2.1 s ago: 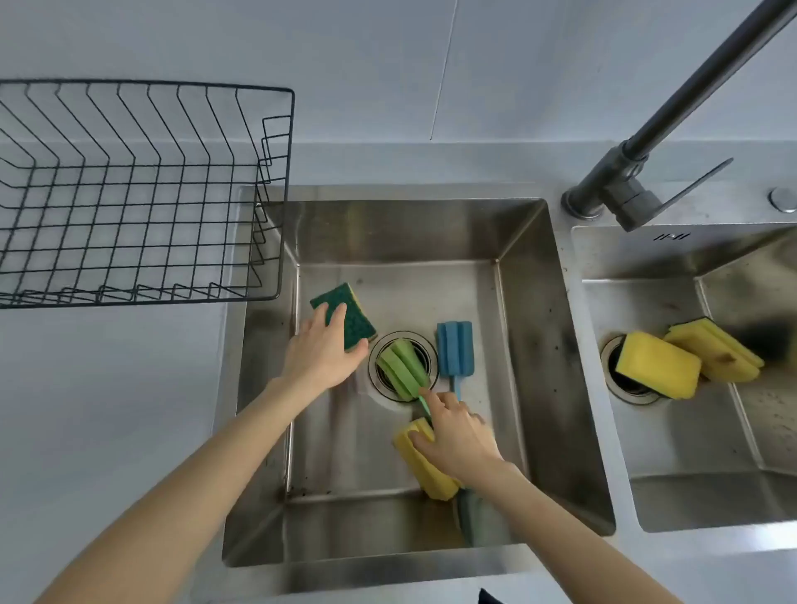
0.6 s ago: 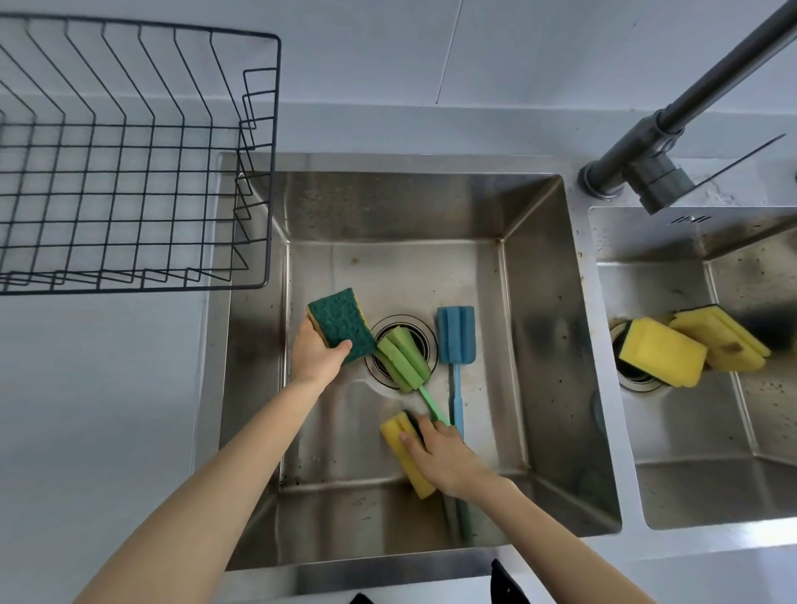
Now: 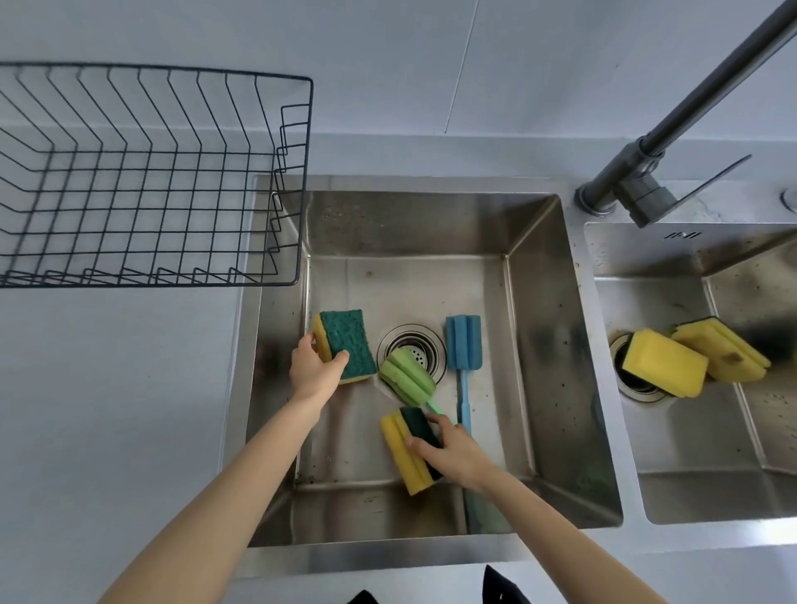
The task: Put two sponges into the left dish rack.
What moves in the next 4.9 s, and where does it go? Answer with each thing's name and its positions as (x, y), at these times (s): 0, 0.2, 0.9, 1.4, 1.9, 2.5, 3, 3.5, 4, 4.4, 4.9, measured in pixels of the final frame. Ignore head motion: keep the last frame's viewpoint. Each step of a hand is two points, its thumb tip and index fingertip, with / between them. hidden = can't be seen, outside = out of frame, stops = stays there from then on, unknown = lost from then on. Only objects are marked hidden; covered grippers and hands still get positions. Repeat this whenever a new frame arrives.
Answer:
yellow sponge with green pad: (345, 346) (346, 349) (313, 383) (155, 328) (7, 235) (69, 153) (80, 162) (82, 167) (92, 164) (110, 171) (174, 159)
yellow sponge with dark green pad: (412, 450) (420, 444) (420, 400) (334, 339) (192, 231) (193, 158) (203, 168) (201, 165) (229, 153) (236, 159) (239, 159)
left hand: (344, 350)/(318, 333) (344, 356)/(326, 339) (296, 390)/(286, 354) (106, 335)/(123, 291) outside (31, 145)/(47, 134) (45, 157)/(59, 144) (46, 160)/(60, 146) (56, 156)/(69, 143) (81, 164)/(93, 153) (155, 149)/(156, 148)
right hand: (404, 437)/(424, 407) (411, 428)/(433, 405) (414, 382)/(449, 344) (328, 313)/(377, 270) (179, 207)/(257, 169) (164, 140)/(232, 123) (176, 159)/(243, 139) (212, 200)/(202, 141) (236, 184)/(246, 144) (236, 190)/(247, 145) (251, 188)/(245, 141)

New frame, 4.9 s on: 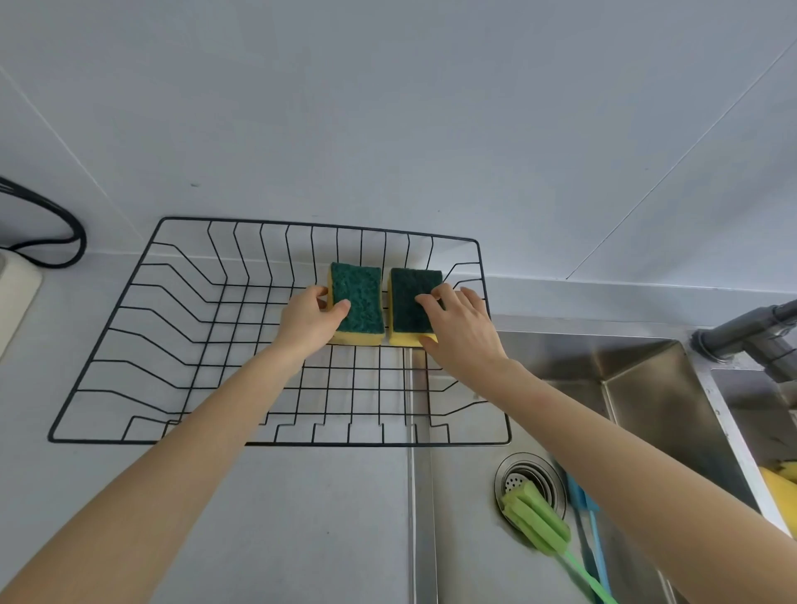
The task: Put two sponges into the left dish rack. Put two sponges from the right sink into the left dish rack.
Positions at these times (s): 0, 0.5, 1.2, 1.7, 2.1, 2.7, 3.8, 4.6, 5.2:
yellow sponge with dark green pad: (782, 498) (782, 498) (782, 498) (782, 498) (782, 498) (782, 498) (782, 498) (780, 505) (773, 527)
yellow sponge with green pad: outside outside outside outside outside outside outside outside (792, 496)
left hand: (347, 296)/(333, 290) (357, 296)/(349, 294) (379, 322)/(356, 277) (511, 427)/(474, 339) (652, 545)/(598, 444) outside/(717, 540) outside outside outside/(780, 474)
right hand: (423, 331)/(417, 289) (426, 328)/(419, 288) (434, 337)/(443, 279) (560, 424)/(561, 344) (710, 539)/(696, 444) outside outside outside outside

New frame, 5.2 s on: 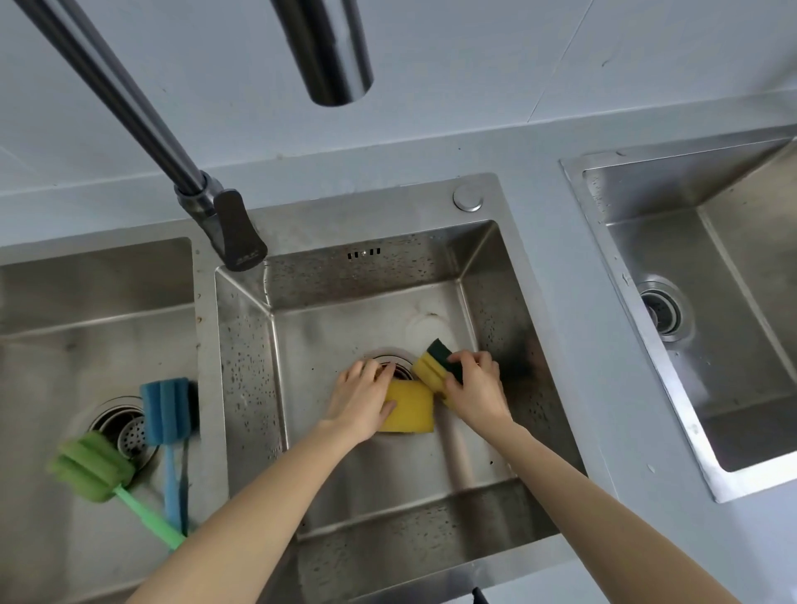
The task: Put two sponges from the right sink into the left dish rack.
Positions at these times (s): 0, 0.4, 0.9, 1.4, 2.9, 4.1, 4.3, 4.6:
yellow sponge with dark green pad: (403, 406) (400, 443) (381, 419) (379, 405) (33, 517) outside outside outside
yellow sponge with green pad: (440, 369) (426, 389) (431, 389) (427, 362) (154, 483) outside outside outside
left hand: (399, 396)/(394, 355) (396, 450)/(379, 420) (389, 421)/(360, 378) (372, 388)/(366, 384) outside outside outside outside
right hand: (449, 374)/(451, 358) (431, 390)/(444, 385) (440, 389)/(450, 376) (437, 380)/(442, 363) (149, 529)/(135, 536) outside outside outside

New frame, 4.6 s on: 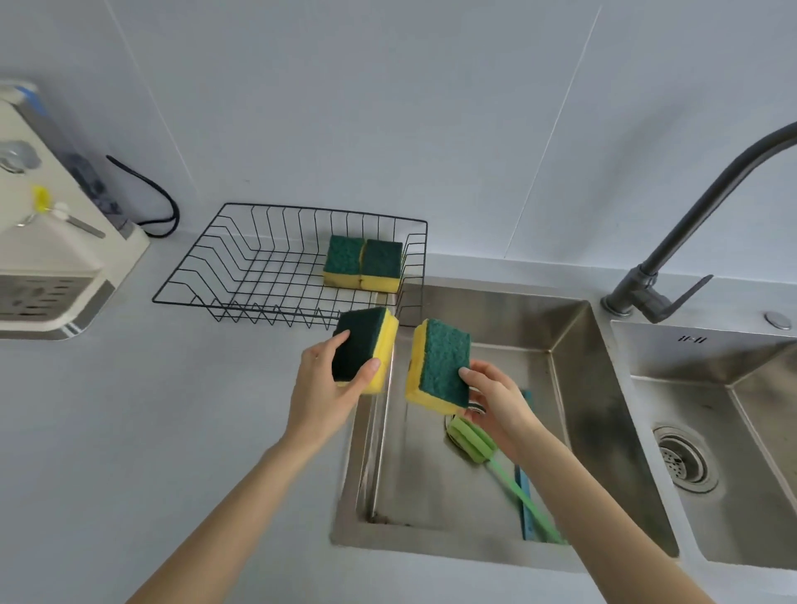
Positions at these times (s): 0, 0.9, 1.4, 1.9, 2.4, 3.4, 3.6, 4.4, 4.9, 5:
yellow sponge with dark green pad: (365, 349) (243, 259) (226, 237) (230, 244) (230, 248) (265, 250) (271, 252) stops
yellow sponge with green pad: (440, 366) (329, 260) (298, 250) (296, 258) (305, 258) stops
left hand: (372, 354)/(345, 320) (241, 258)/(224, 233) (222, 233)/(206, 213) (224, 241)/(213, 222) (224, 247)/(213, 228) (279, 252)/(261, 232) (285, 259)/(267, 236) (277, 267)/(269, 234) (281, 263)/(266, 224) (285, 262)/(273, 224)
right hand: (459, 373)/(452, 369) (337, 261)/(340, 257) (304, 244)/(311, 248) (285, 264)/(294, 233) (298, 277)/(290, 237) (304, 272)/(305, 239) (305, 272)/(305, 239) (304, 272)/(304, 240) (311, 275)/(317, 237) (317, 274)/(325, 236)

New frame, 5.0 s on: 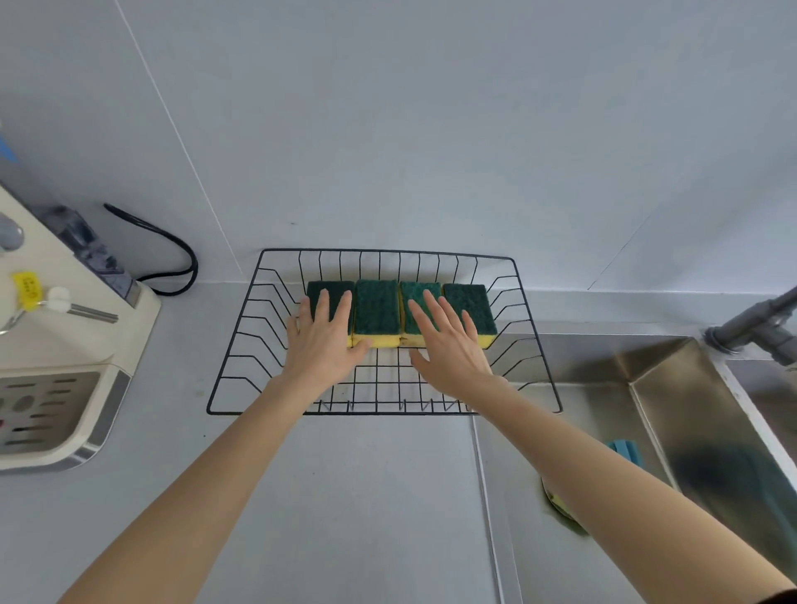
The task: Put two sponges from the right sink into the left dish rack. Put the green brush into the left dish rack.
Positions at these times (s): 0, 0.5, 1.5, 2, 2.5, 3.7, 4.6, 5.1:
green sponge brush: (564, 508) (564, 508) (564, 508) (587, 541) (575, 542) (605, 444) (547, 351) (508, 331)
left hand: (369, 334)/(344, 283) (461, 375)/(442, 317) (672, 477)/(652, 440) (641, 540)/(643, 511) (602, 534)/(617, 505) (605, 508)/(613, 452) (532, 400)/(514, 345) (488, 364)/(469, 319)
right hand: (411, 346)/(412, 293) (497, 375)/(501, 312) (701, 486)/(678, 439) (680, 559)/(665, 536) outside/(666, 585) (749, 488)/(727, 468) (694, 341)/(704, 351) (617, 300)/(622, 305)

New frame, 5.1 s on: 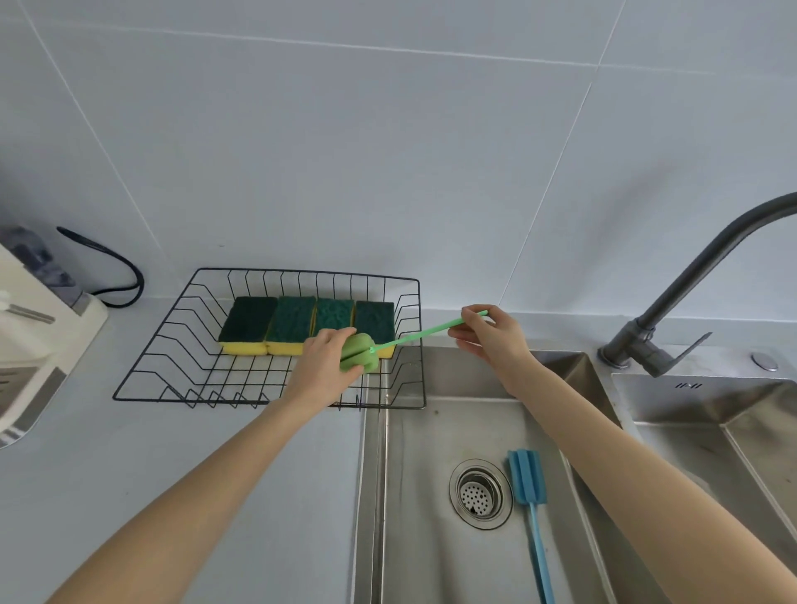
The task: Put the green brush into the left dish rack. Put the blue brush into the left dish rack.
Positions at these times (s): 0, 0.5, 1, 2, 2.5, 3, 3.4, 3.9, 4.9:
green sponge brush: (401, 340) (404, 341) (404, 343) (388, 349) stops
blue sponge brush: (534, 517) (534, 517) (534, 517) (534, 517) (534, 517) (534, 517) (534, 520) (521, 483) (532, 444)
left hand: (363, 364)/(353, 326) (362, 363)/(360, 334) (370, 365)/(361, 328) (498, 434)/(497, 386) (525, 495)/(529, 438) (523, 515)/(536, 470) (518, 504)/(540, 473) (507, 486)/(527, 453) (520, 458)/(508, 424)
right hand: (465, 309)/(464, 312) (459, 316)/(457, 315) (462, 335)/(471, 327) (575, 458)/(578, 426) (573, 507)/(574, 484) (547, 541)/(547, 536) (536, 539)/(540, 540) (547, 509)/(538, 508) (590, 449)/(584, 462)

